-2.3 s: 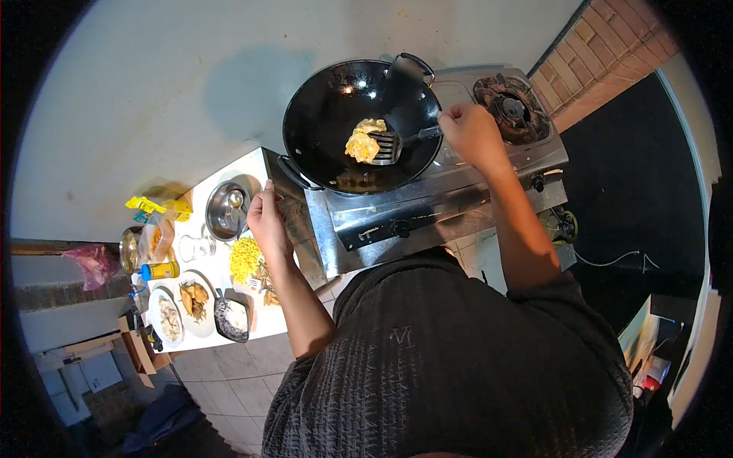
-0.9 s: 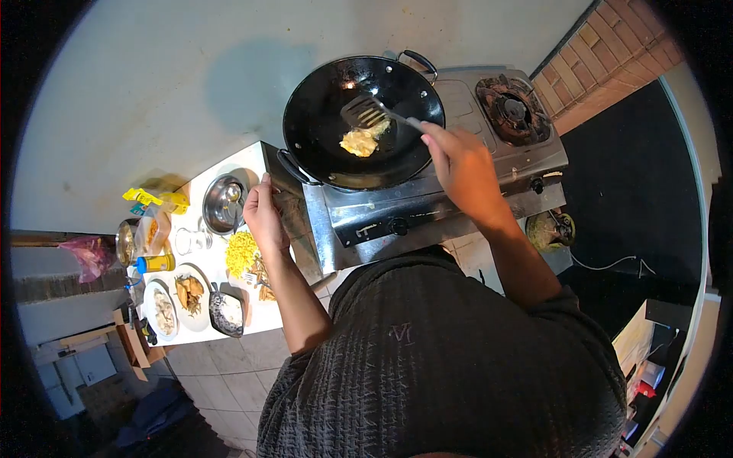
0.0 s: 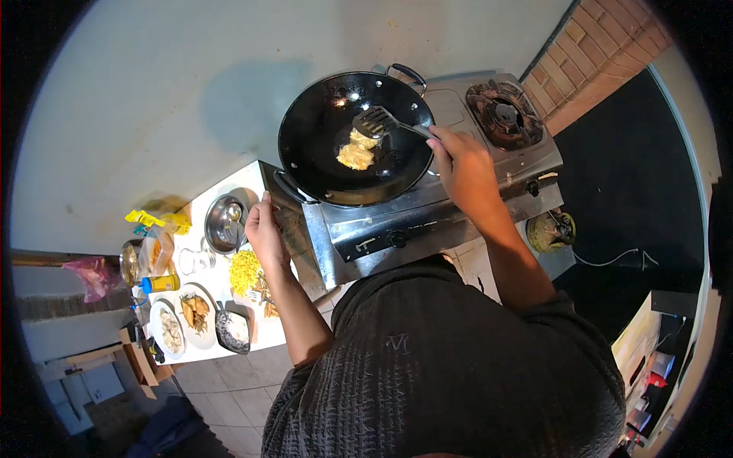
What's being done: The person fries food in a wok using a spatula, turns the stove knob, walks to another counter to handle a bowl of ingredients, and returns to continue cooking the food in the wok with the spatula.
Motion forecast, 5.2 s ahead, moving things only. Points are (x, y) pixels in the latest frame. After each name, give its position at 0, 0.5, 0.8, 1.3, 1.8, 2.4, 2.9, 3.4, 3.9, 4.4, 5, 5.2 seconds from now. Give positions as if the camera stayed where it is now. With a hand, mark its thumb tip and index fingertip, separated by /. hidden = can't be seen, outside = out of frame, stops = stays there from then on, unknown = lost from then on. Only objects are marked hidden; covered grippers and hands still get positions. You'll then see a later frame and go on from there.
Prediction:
slotted metal spatula: (397, 125) (407, 124) (404, 130) (387, 138) (390, 127) (409, 114) (406, 112) (404, 113) (400, 101) (419, 101) (398, 110) (403, 113)
left hand: (265, 194)/(273, 213) (268, 189)/(277, 205) (266, 194)/(275, 209) (264, 208)/(273, 225) (261, 209)/(269, 225) (257, 205)/(268, 221) (259, 201)/(268, 219) (262, 199)/(272, 217) (266, 197)/(275, 215) stops
right hand: (434, 143)/(436, 129) (446, 149)/(449, 137) (446, 152)/(447, 139) (421, 157)/(421, 145) (422, 149)/(421, 135) (433, 112)/(441, 116) (425, 102)/(434, 108) (426, 106)/(436, 112) (434, 115)/(437, 105) (453, 126)/(454, 113) (447, 141)/(446, 126) (451, 144)/(450, 132)

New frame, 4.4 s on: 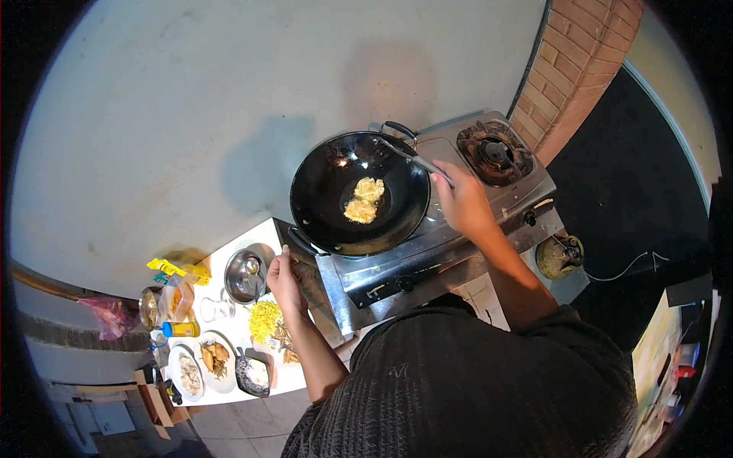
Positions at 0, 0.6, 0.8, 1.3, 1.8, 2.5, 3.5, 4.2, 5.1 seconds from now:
slotted metal spatula: (407, 157) (389, 167) (394, 169) (446, 161) (575, 192) (608, 209) (515, 149) (399, 163) (382, 189)
pale fried fritter: (369, 190) (369, 190) (369, 190) (369, 190) (369, 190) (369, 190) (369, 190) (369, 190) (346, 198)
left hand: (284, 248)/(292, 264) (285, 246)/(292, 262) (283, 245)/(292, 261) (316, 207)/(321, 229) (465, 178)/(456, 197) (520, 186)/(509, 198) (416, 230)/(424, 252) (289, 255)/(295, 271) (278, 245)/(284, 260)
right hand: (438, 175)/(439, 162) (433, 190)/(432, 176) (437, 191)/(436, 180) (500, 191)/(489, 187) (605, 242)/(594, 235) (630, 256)/(621, 249) (568, 167)/(555, 168) (410, 147)/(415, 150) (410, 157)/(415, 155)

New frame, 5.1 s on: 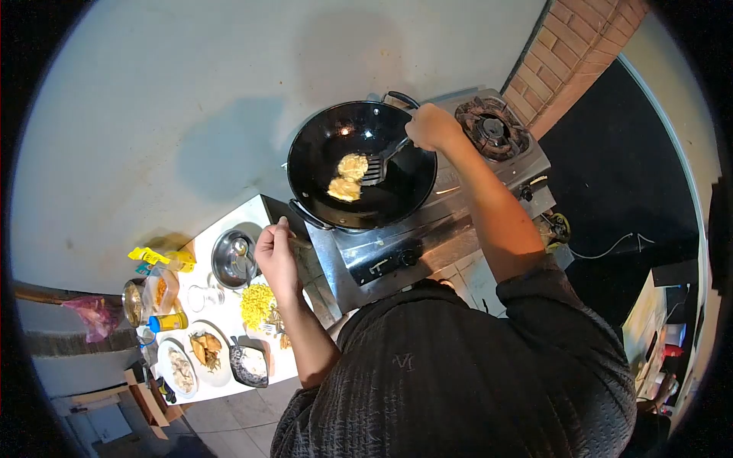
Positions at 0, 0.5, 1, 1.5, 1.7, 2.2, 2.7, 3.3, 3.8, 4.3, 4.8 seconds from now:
slotted metal spatula: (387, 159) (395, 148) (396, 128) (394, 153) (392, 156) (386, 166) (391, 175) (401, 171) (387, 176) (383, 181) (378, 173)
right hand: (418, 127)/(421, 126) (420, 116)/(423, 118) (412, 110)/(413, 113) (416, 141)/(423, 145) (416, 148)/(421, 149) (425, 158)/(426, 160) (428, 157)/(431, 161) (429, 144)/(434, 147) (414, 141)/(422, 146) (422, 156)/(426, 165) (434, 185)/(431, 177)

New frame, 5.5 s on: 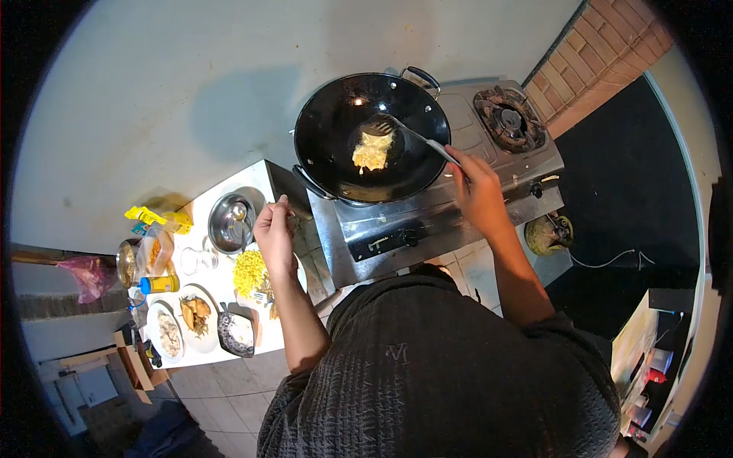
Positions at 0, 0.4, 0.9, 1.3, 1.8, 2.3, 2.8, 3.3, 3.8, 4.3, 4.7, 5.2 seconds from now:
slotted metal spatula: (407, 132) (428, 143) (413, 149) (456, 182) (389, 414) hidden hidden hidden hidden hidden hidden hidden
left hand: (281, 198)/(287, 215) (284, 198)/(290, 215) (288, 200)/(294, 218) (293, 282)/(308, 295) outside outside outside outside outside outside outside outside
right hand: (453, 166)/(452, 151) (472, 166)/(462, 153) (459, 180)/(462, 157) (442, 187)/(439, 170) (323, 440)/(314, 438) outside outside outside outside outside outside outside

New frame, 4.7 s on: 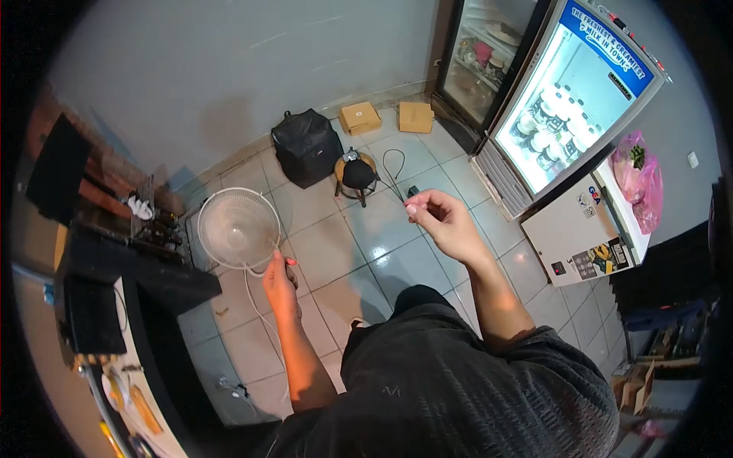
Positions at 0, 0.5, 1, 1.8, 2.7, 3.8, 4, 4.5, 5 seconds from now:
left hand: (275, 252)/(293, 265) (274, 146)/(285, 158) (299, 83)/(305, 94) (298, 61)/(301, 72) (293, 61)/(295, 70) (182, 201)/(191, 204) (160, 258)/(170, 261) (149, 403)/(157, 402) (142, 422)/(147, 420)
right hand: (409, 209)/(408, 208) (392, 115)/(395, 109) (418, 57)/(452, 51) (408, 48)/(443, 45) (393, 35)/(429, 30) (246, 100)/(247, 99) (198, 147)/(198, 146) (131, 318)/(129, 316) (114, 364)/(114, 363)

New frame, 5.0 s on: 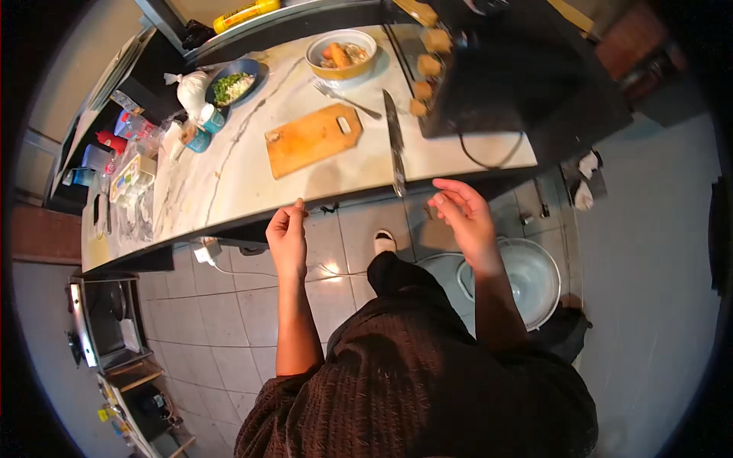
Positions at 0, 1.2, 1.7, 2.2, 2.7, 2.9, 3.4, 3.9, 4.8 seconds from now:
blue plate of chopped greens and garlic: (234, 86) (234, 86) (233, 83) (244, 62) (318, 30) (331, 36) (338, 42) stops
left hand: (297, 201)/(304, 217) (307, 53)/(310, 60) (237, 97)/(244, 98) (242, 83)/(247, 79) (290, 46)/(297, 48) (301, 49)/(308, 51) (308, 55)/(312, 54) (311, 54)/(314, 58) (249, 90)/(259, 100)
right hand: (439, 199)/(436, 184) (355, 61)/(371, 55) (268, 80)/(273, 74) (305, 58)/(311, 53) (347, 34)/(350, 33) (359, 43)/(365, 40) (367, 51)/(378, 48) (367, 53)/(377, 48) (310, 59)/(310, 59)

